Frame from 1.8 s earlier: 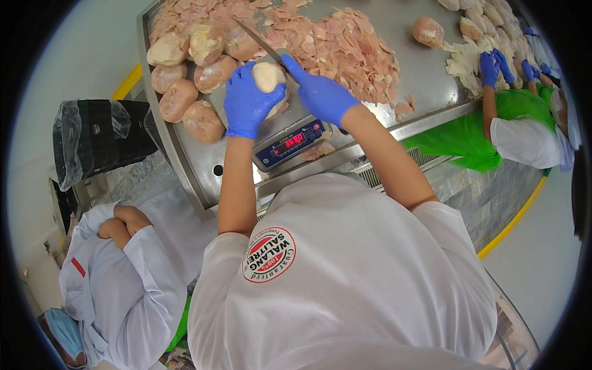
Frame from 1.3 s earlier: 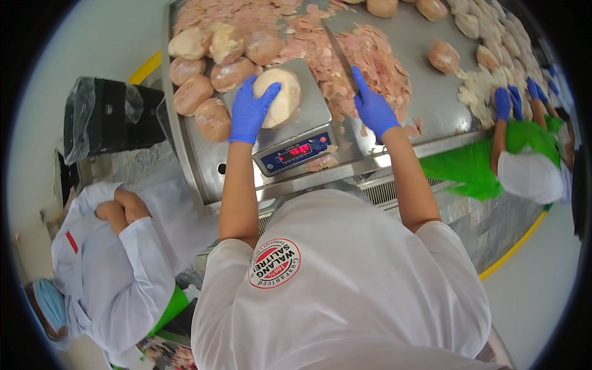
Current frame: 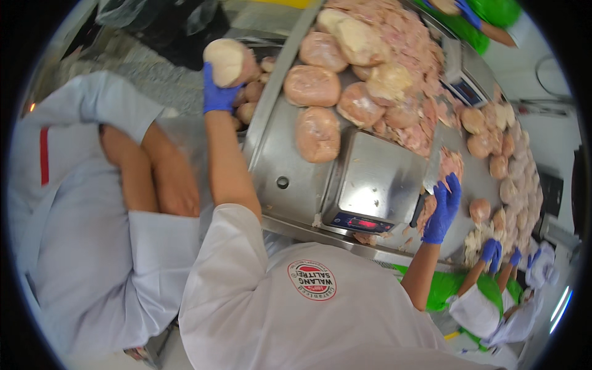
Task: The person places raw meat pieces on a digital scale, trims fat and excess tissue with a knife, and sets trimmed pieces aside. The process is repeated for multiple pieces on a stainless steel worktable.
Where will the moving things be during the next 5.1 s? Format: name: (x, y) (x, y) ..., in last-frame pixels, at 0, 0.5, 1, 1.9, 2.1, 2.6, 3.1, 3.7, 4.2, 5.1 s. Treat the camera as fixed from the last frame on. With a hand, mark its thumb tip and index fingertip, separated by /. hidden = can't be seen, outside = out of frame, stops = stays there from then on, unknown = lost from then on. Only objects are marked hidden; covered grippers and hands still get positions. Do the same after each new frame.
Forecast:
large knife with black handle: (430, 176) (430, 176) (430, 176) (430, 176) (430, 176) (430, 176) (430, 176) (430, 176) (430, 176) (444, 182)
round pink meat piece with fat flecks: (479, 211) (479, 211) (479, 211) (466, 193) (462, 186) (457, 176) (468, 180) (389, 180) stops
left hand: (211, 65)/(225, 58) (238, 40)/(226, 33) unknown
right hand: (441, 187)/(449, 176) (421, 201)/(433, 192) (430, 215)/(440, 208) (469, 196)/(476, 186) (466, 185)/(466, 176) (467, 182)/(460, 173) (473, 192)/(468, 179) (405, 186)/(414, 173) (424, 192)/(435, 185) (419, 197)/(440, 199)

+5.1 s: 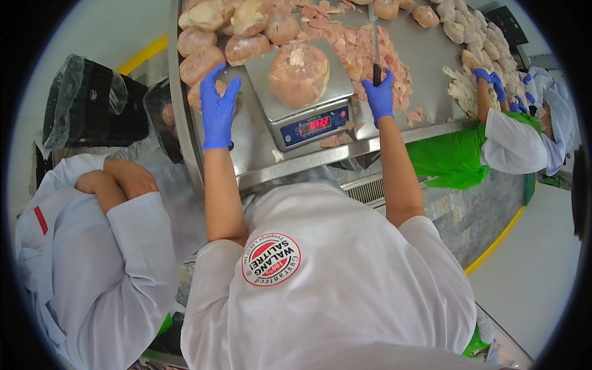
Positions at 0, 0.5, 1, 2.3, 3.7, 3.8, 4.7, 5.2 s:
large knife with black handle: (376, 54) (370, 53) (317, 38) (325, 28) (383, 38) (374, 32) (333, 48) (349, 85)
round pink meat piece with fat flecks: (299, 75) (296, 75) (302, 74) (323, 67) (324, 63) (324, 63) (313, 73) (316, 68)
left hand: (235, 80)/(219, 67) (291, 69)/(273, 51) (313, 84)/(281, 58) (336, 83)/(296, 49) (363, 61)/(359, 34) (380, 65)/(383, 40) (320, 72)/(277, 58) (328, 77)/(281, 60)
right hand: (362, 80)/(386, 71) (370, 78)/(383, 53) (321, 58)/(329, 30) (336, 57)/(341, 34) (387, 62)/(390, 47) (383, 60)/(384, 45) (368, 77)/(363, 54) (382, 105)/(379, 72)

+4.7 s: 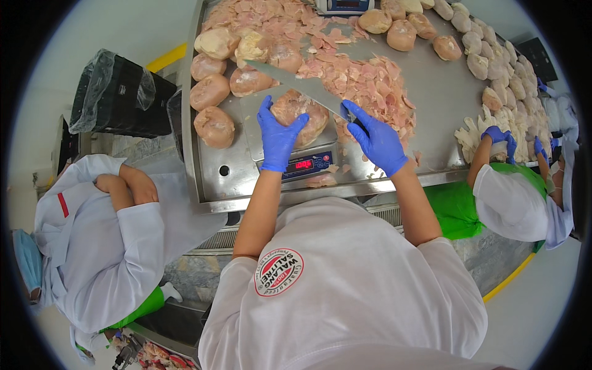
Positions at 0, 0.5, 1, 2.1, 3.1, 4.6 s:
large knife with black handle: (319, 93) (328, 135) (310, 84) (357, 104) stops
left hand: (306, 117)/(269, 99) (313, 122)/(272, 101) (317, 127)/(283, 106) (285, 120)/(265, 101) (286, 123)/(258, 114) (155, 133)/(157, 131)
right hand: (349, 128)/(347, 102) (355, 160)/(359, 124) (331, 110)/(343, 87) unknown

